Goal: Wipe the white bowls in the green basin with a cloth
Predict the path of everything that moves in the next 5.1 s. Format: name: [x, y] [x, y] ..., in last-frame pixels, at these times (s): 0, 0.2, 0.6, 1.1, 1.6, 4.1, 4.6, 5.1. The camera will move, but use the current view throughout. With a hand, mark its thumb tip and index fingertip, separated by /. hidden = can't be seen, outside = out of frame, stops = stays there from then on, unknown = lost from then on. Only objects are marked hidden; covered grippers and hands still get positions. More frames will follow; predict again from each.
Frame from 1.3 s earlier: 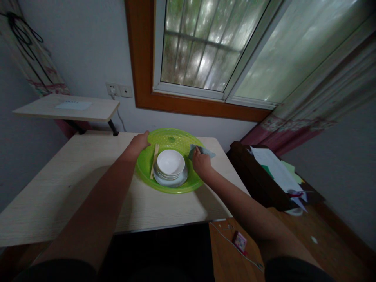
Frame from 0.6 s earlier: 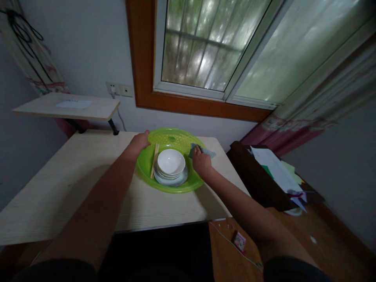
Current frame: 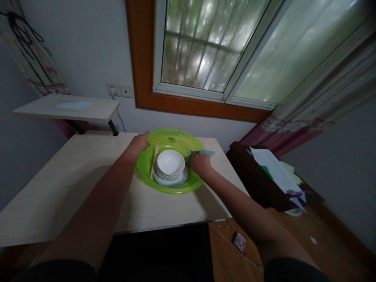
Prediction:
gray-blue cloth: [200, 154] [200, 154] [195, 153] [197, 161] [182, 181] hidden hidden [182, 178]
right hand: [195, 160]/[194, 160] [194, 160]/[195, 160] [190, 166]/[196, 167] [191, 175]/[197, 176] [181, 185]/[183, 189] unknown

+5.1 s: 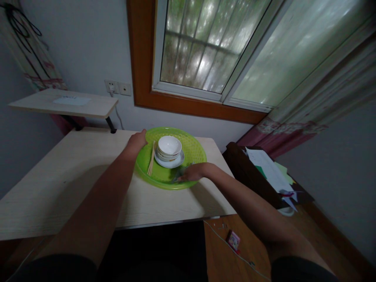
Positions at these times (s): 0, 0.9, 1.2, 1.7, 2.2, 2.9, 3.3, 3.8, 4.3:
gray-blue cloth: [179, 175] [187, 150] [189, 143] [189, 152] [190, 152] [191, 155] [191, 155] [190, 156] [177, 182]
wooden chopsticks: [152, 158] [155, 164] stops
left hand: [147, 144]/[146, 134] [141, 152]/[139, 145] [140, 154]/[135, 140] [149, 142]/[145, 136] stops

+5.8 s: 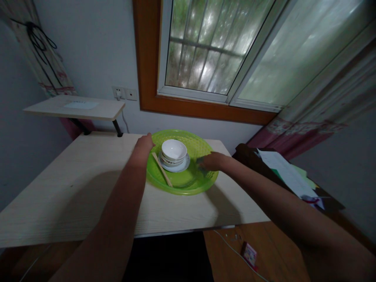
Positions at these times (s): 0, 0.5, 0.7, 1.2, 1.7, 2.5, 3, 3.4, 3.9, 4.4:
gray-blue cloth: [186, 183] [189, 186] [185, 186] [201, 148] [189, 185] hidden hidden [200, 153] [179, 181] hidden
wooden chopsticks: [162, 170] [162, 170] [162, 170] [162, 170] [162, 170] [168, 173] [170, 175] [170, 175] [166, 169] hidden
left hand: [153, 146]/[150, 139] [153, 146]/[150, 139] [153, 146]/[150, 139] [153, 146]/[150, 139] [153, 146]/[150, 139] [152, 151]/[151, 139] [157, 142]/[157, 137] [157, 145]/[156, 138] [156, 146]/[153, 139] [155, 146]/[152, 139]

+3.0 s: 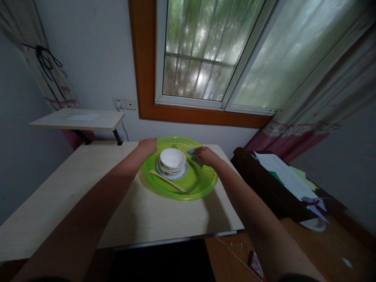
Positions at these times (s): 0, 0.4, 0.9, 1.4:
gray-blue cloth: hidden [198, 158] [177, 187] hidden

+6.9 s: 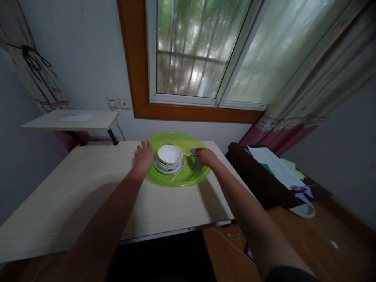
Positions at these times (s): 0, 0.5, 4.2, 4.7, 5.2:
gray-blue cloth: [196, 158] [194, 157] [200, 160] [191, 186] hidden

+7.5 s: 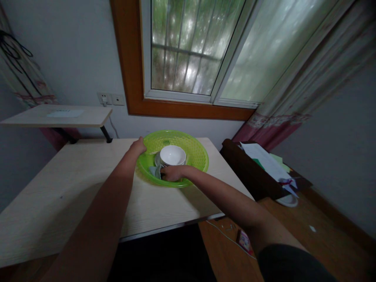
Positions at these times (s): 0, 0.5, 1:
gray-blue cloth: [156, 170] [176, 176] hidden
right hand: [164, 180]/[160, 180] [179, 174]/[181, 179] unknown

